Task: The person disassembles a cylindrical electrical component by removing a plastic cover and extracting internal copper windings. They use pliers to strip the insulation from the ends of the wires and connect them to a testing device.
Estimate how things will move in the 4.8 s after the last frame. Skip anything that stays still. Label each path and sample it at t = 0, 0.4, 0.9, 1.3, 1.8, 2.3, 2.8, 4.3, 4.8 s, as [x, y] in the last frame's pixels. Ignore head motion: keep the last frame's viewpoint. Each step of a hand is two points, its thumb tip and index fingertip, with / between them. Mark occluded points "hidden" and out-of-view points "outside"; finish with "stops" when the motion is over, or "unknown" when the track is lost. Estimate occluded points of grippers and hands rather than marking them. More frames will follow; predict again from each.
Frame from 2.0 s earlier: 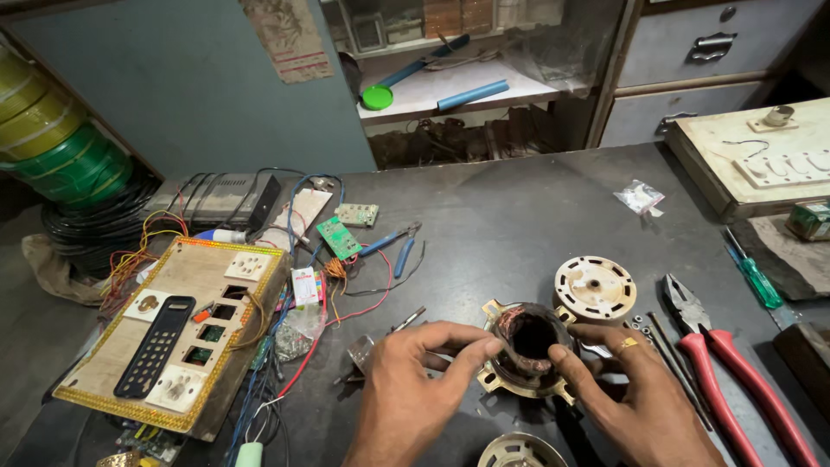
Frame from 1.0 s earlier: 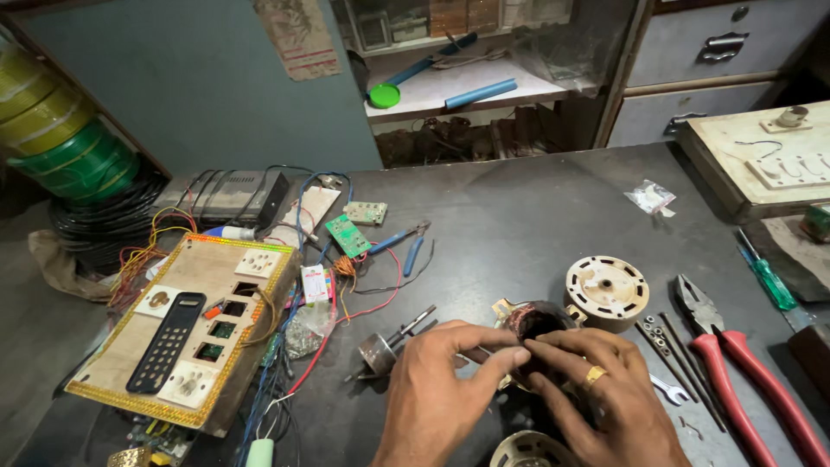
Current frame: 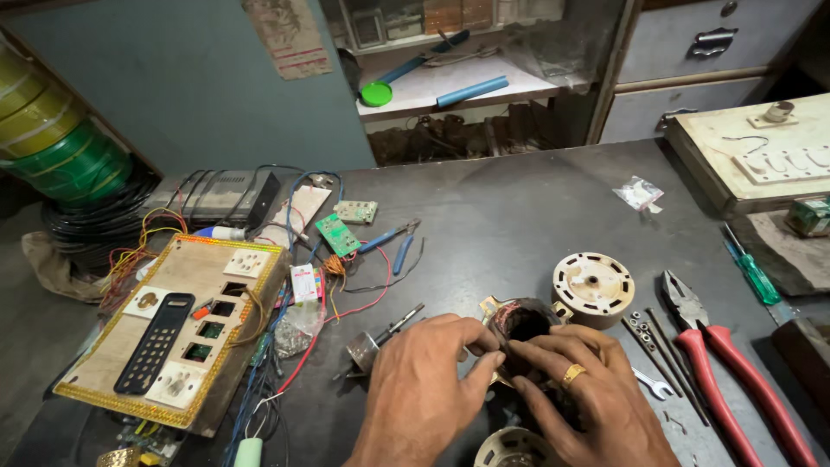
left hand: [495, 365]/[484, 352] [508, 369]/[497, 326] [506, 364]/[498, 354] [490, 369]/[482, 355] [488, 366]/[474, 358] [506, 356]/[500, 341] [517, 360]/[515, 341] [514, 358]/[507, 301] [520, 341]/[512, 309]
right hand: [523, 390]/[519, 347] [522, 392]/[518, 347] [526, 391]/[519, 347] [522, 391]/[518, 345] [526, 393]/[517, 343] [535, 373]/[528, 350] [546, 364]/[537, 341] [568, 378]/[543, 333] [546, 371]/[540, 336]

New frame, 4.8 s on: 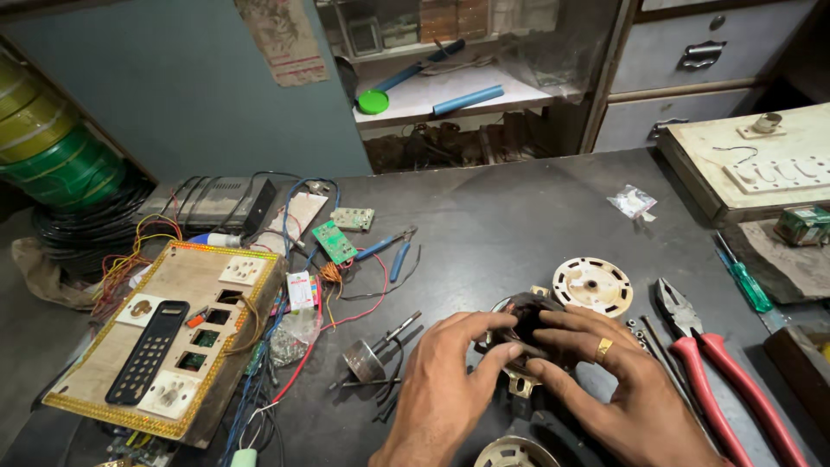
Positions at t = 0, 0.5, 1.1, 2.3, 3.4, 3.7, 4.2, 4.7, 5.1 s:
left hand: [516, 349]/[508, 317] [517, 337]/[510, 324] [494, 327]/[486, 308] [518, 321]/[498, 320] [381, 311]/[388, 296] [400, 313]/[406, 290] [501, 338]/[485, 311] [524, 312]/[515, 310] [526, 307]/[523, 303]
right hand: [542, 378]/[536, 343] [555, 363]/[541, 343] [604, 319]/[583, 302] [536, 377]/[534, 335] [534, 372]/[530, 336] [533, 375]/[531, 335] [532, 375]/[530, 336] [537, 377]/[533, 338] [539, 380]/[531, 339]

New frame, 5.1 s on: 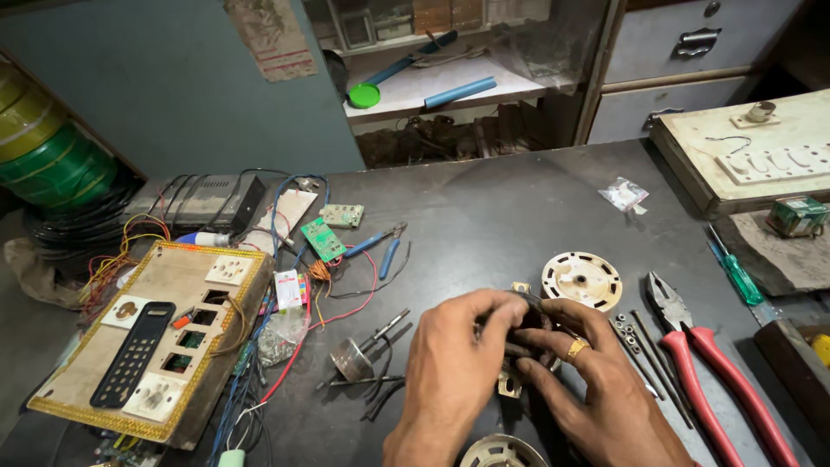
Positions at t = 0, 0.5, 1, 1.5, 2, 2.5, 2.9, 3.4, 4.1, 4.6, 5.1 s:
left hand: [514, 302]/[512, 298] [517, 346]/[503, 314] [499, 332]/[501, 323] [503, 335]/[500, 333] [500, 334]/[495, 331] [469, 302]/[479, 315] [467, 296]/[480, 305] [478, 311]/[481, 294] [483, 317]/[485, 295] [513, 345]/[500, 309] [506, 334]/[503, 322]
right hand: [529, 375]/[521, 334] [529, 359]/[523, 322] [533, 359]/[525, 339] [546, 350]/[533, 335] [549, 345]/[543, 330] [515, 355]/[533, 282] [524, 345]/[538, 290] [580, 304]/[576, 305] [564, 321]/[557, 317] [573, 366]/[554, 325] [562, 356]/[553, 345]

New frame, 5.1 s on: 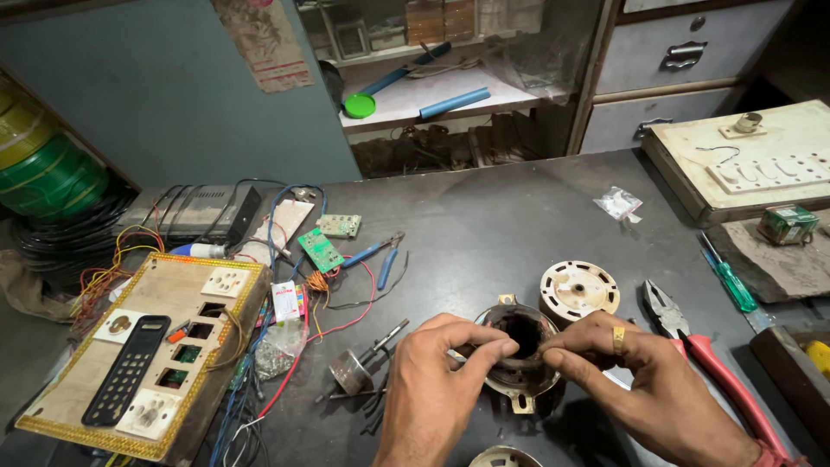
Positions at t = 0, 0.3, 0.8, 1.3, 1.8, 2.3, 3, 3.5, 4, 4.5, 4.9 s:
round motor stator with copper windings: [516, 350] [517, 350] [518, 352] [514, 350] [515, 350] [517, 351] [517, 350] [468, 316] [493, 350] [496, 349] [502, 357]
left hand: [507, 345]/[503, 333] [504, 340]/[501, 332] [497, 347]/[487, 308] [497, 352]/[494, 340] [498, 350]/[493, 340] [490, 337]/[487, 330] [552, 396]/[493, 302] [441, 302]/[476, 293] [469, 328]/[502, 321] [471, 347]/[507, 320] [488, 373]/[517, 322]
right hand: [562, 367]/[553, 355] [563, 365]/[554, 355] [582, 335]/[573, 324] [511, 369]/[503, 336] [524, 363]/[518, 341] [552, 344]/[544, 329] [565, 350]/[563, 333] [578, 317]/[573, 302] [540, 354]/[544, 315] [545, 359]/[545, 324] [554, 359]/[548, 328]

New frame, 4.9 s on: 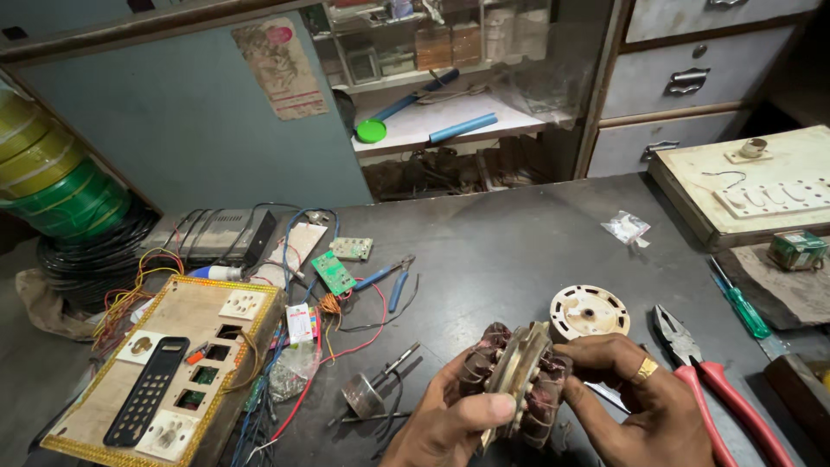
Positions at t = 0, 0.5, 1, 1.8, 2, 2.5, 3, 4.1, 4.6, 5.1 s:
round motor stator with copper windings: [514, 383] [505, 359] [527, 372] [525, 377] [522, 379] [530, 386] [533, 386] [536, 366] [543, 364] [518, 377]
left hand: [499, 399]/[528, 347] [534, 406]/[491, 327] [561, 420]/[490, 322] [558, 419]/[460, 307] [557, 427]/[460, 307] [549, 443]/[474, 311] [550, 439]/[469, 310] [526, 416]/[504, 313] [537, 414]/[492, 309] [515, 430]/[497, 321]
right hand: [565, 385]/[559, 354] [597, 342]/[574, 367] [589, 372]/[561, 365] [618, 327]/[597, 333] [585, 358]/[582, 335] [572, 388]/[563, 354] [577, 370]/[572, 346] [577, 367]/[576, 345] [591, 358]/[585, 338] [565, 373]/[561, 354]

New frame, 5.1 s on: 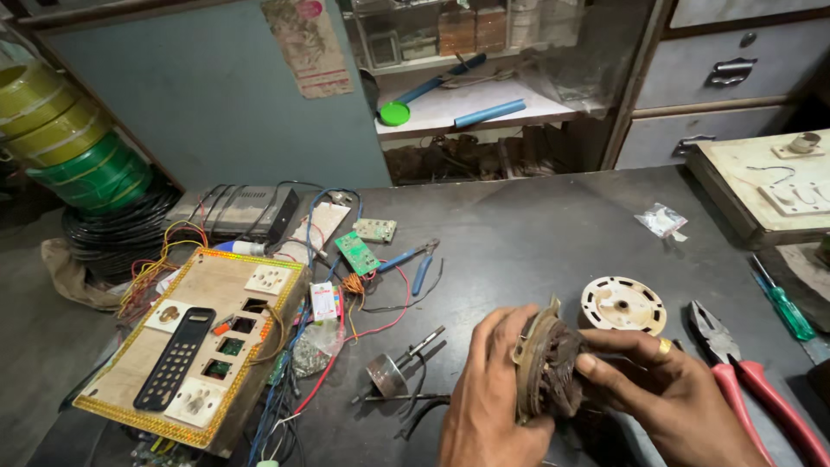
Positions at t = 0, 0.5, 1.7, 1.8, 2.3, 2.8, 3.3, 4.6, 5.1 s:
round motor stator with copper windings: [545, 365] [530, 351] [544, 357] [538, 354] [542, 357] stops
left hand: [543, 417]/[530, 306] [513, 397]/[520, 302] [508, 395]/[533, 306] [510, 395]/[528, 305] [511, 403]/[531, 308] stops
right hand: [592, 364]/[586, 346] [598, 375]/[578, 377] [601, 377]/[595, 378] [604, 376]/[590, 379] [598, 381]/[593, 384] [600, 385]/[590, 382] [596, 387]/[597, 387] [597, 387]/[592, 393] [593, 380]/[594, 395]

